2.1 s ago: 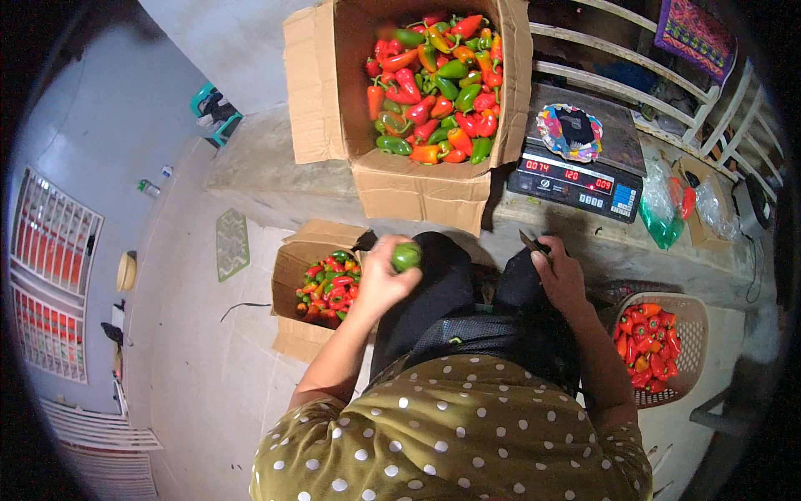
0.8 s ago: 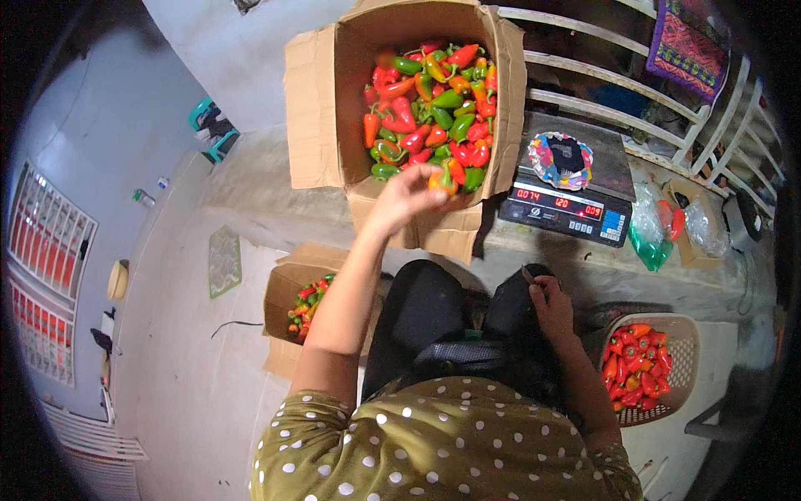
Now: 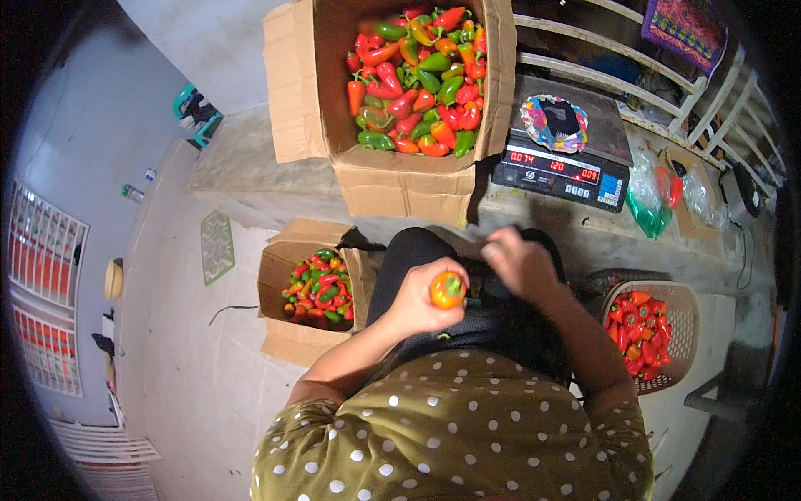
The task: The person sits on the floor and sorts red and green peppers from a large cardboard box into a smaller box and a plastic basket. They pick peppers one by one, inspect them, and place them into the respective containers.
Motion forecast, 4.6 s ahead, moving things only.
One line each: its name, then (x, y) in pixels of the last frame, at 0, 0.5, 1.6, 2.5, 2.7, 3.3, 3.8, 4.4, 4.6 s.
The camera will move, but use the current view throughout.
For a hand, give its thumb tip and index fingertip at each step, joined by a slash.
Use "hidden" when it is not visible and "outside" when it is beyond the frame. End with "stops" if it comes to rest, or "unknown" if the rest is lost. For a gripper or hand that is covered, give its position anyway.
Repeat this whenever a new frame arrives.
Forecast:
small green-handled knife: (482, 243) (514, 246) (511, 254) (515, 254) (513, 255) (517, 250) (479, 242) (455, 264) (441, 265)
orange pepper: (447, 291) (392, 252) hidden hidden hidden hidden hidden hidden hidden
red pepper: (434, 149) (434, 149) (434, 149) (434, 149) (434, 149) (422, 128) (436, 227) (421, 250) (429, 260)
left hand: (462, 304)/(459, 283) (373, 242)/(399, 233) (445, 133)/(433, 112) (263, 153)/(258, 159) (337, 124)/(313, 111) (396, 146)/(411, 122) (438, 246)/(445, 224) (433, 261)/(431, 241) (436, 268)/(437, 253)
right hand: (492, 251)/(501, 239) (522, 256)/(529, 253) (515, 263)/(526, 257) (520, 265)/(531, 260) (519, 265)/(530, 258) (521, 259)/(528, 253) (475, 253)/(464, 227) (458, 276)/(458, 239) (446, 278)/(448, 241)

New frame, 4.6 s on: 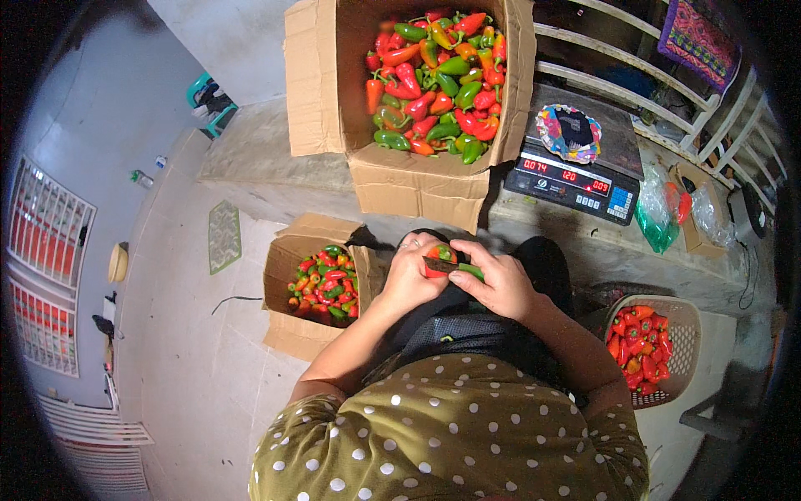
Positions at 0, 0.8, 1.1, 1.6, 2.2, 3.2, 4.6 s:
small green-handled knife: (451, 267) (523, 233) (535, 243) (535, 242) (511, 238) (527, 259) (474, 257)
red pepper: (438, 262) (409, 257) hidden hidden hidden hidden hidden
green pepper: (472, 152) (472, 152) (472, 152) (472, 152) (452, 200) hidden hidden
dark green pepper: (392, 140) (392, 140) (392, 140) (392, 140) (392, 140) hidden (464, 255)
left hand: (445, 270)/(447, 255) (403, 266)/(407, 231) (322, 262)/(298, 236) (457, 154)/(450, 134) (444, 207)/(461, 177) (412, 148)/(402, 133) (469, 274)/(472, 255)
right hand: (455, 279)/(459, 244) (524, 245)/(532, 226) (537, 254)/(547, 242) (536, 253)/(546, 245) (512, 251)/(517, 234) (530, 268)/(540, 256) (474, 269)/(487, 239)

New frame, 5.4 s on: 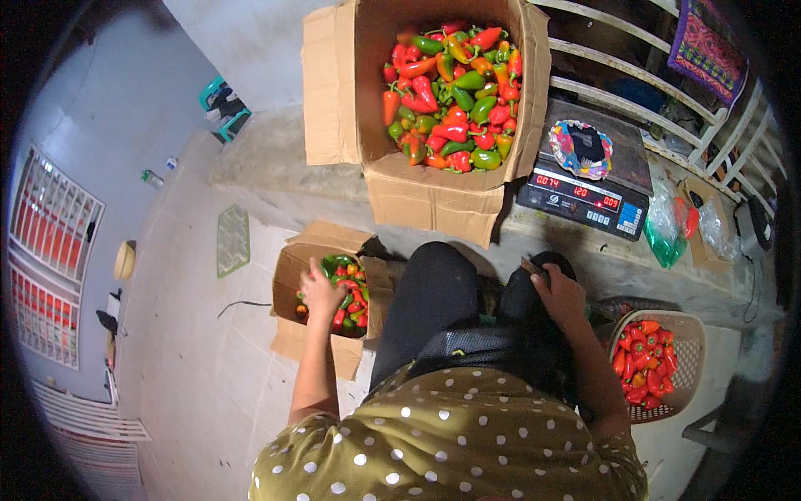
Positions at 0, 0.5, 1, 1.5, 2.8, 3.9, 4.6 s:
small green-handled knife: (532, 268) (538, 265) (537, 261) (488, 277) (538, 271) (491, 267) (527, 274)
red pepper: (451, 130) (451, 115) (448, 176) (476, 280) hidden hidden hidden
orange and green pepper: (414, 148) (414, 148) (414, 148) (414, 148) hidden (472, 285) (401, 273)
left hand: (341, 280)/(315, 254) (459, 144)/(456, 118) (447, 164)/(461, 154) (491, 299)/(492, 282) (426, 146)/(410, 125) (474, 267)/(490, 261) (401, 292)/(406, 258)
right hand: (534, 276)/(546, 263) (537, 275)/(549, 267) (536, 274)/(542, 264) (488, 288)/(495, 265) (540, 280)/(550, 275) (491, 279)/(496, 247) (533, 281)/(542, 269)

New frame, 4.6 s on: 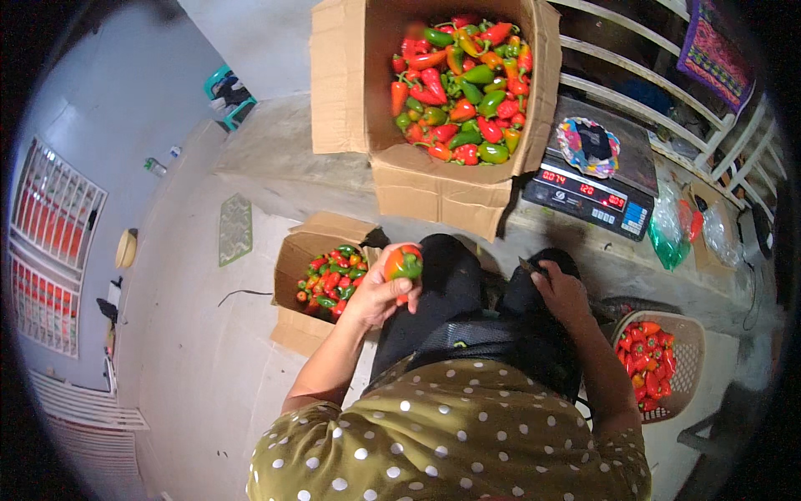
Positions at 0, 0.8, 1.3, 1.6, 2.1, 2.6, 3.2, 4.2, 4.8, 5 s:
small green-handled knife: (529, 268) (535, 265) (536, 264) (514, 244) (483, 269) (486, 263) (485, 263) (530, 266) stops
long red pepper: (489, 130) (494, 124) (496, 121) (456, 178) (474, 280) (477, 272) (477, 268) hidden hidden hidden
red pepper with curved stem: (496, 34) (496, 34) (496, 34) (496, 34) (496, 34) (496, 34) (496, 34) (496, 34) (478, 124) (493, 134)
left hand: (403, 283)/(408, 248) (492, 124)/(491, 98) (490, 131)/(497, 117) (457, 186)/(456, 161) (482, 296)/(484, 297) (493, 281)/(491, 264) (490, 277)/(487, 258) (485, 91)/(482, 59) (455, 124)/(448, 110) (484, 119)/(469, 97)
right hand: (535, 275)/(544, 264) (534, 274)/(545, 267) (537, 274)/(547, 265) (514, 255)/(513, 235) (481, 277)/(477, 252) (485, 278)/(496, 256) (486, 279)/(498, 256) (532, 275)/(545, 279) stops

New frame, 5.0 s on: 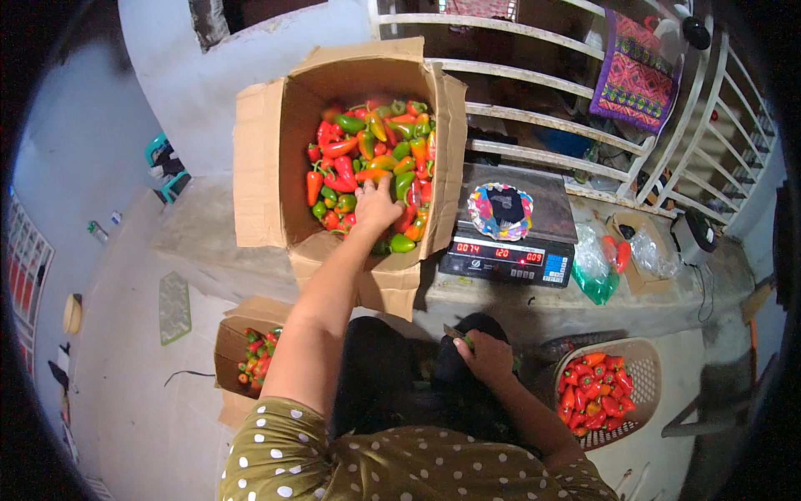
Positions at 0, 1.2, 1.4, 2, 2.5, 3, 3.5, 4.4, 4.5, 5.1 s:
small green-handled knife: (457, 334) (420, 326) (414, 334) (451, 337) (452, 339) (450, 340) (449, 342) (405, 347) (406, 348) (472, 300)
red pepper with curved stem: (404, 218) (386, 330) (394, 351) (341, 343) (272, 332) hidden hidden hidden hidden hidden
orange pepper: hidden (368, 218) (368, 218) (368, 218) (368, 218) (366, 205) (376, 219) (391, 345) (391, 346) (351, 356)
left hand: (398, 201)/(384, 179) (406, 332)/(403, 327) (410, 355)/(409, 356) (360, 353)/(346, 319) (284, 331)/(271, 319) (367, 228)/(373, 207) (375, 230)/(381, 207) (384, 303)/(405, 331) (384, 303)/(405, 331) (344, 315)/(366, 347)
right hand: (457, 343)/(472, 344) (422, 338)/(424, 318) (415, 345)/(417, 325) (456, 346)/(462, 341) (455, 348)/(464, 344) (455, 348)/(465, 345) (451, 350)/(462, 351) (407, 361)/(428, 348) (407, 361)/(429, 348) (476, 310)/(486, 311)

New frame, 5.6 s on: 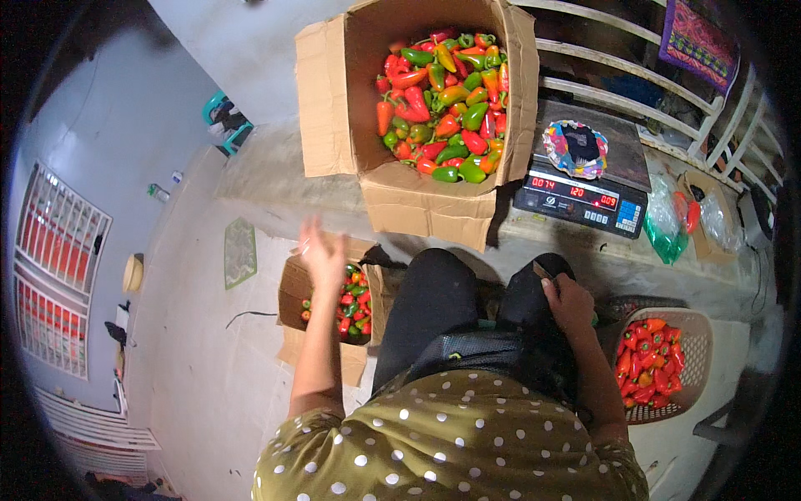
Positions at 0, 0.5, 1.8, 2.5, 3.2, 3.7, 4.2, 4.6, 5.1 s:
light green pepper: (472, 172) hidden (404, 240) (377, 251) (395, 259) (391, 247) hidden hidden hidden
dark green pepper: (446, 174) (446, 174) (446, 174) (446, 174) (446, 174) (446, 174) (446, 174) (446, 174) (457, 161)
left hand: (340, 235)/(318, 218) (474, 170)/(473, 157) (384, 237)/(396, 216) (390, 260)/(364, 251) (410, 270)/(388, 260) (402, 257)/(375, 236) (335, 173)/(345, 174) (368, 153)/(347, 131) (461, 165)/(456, 150)

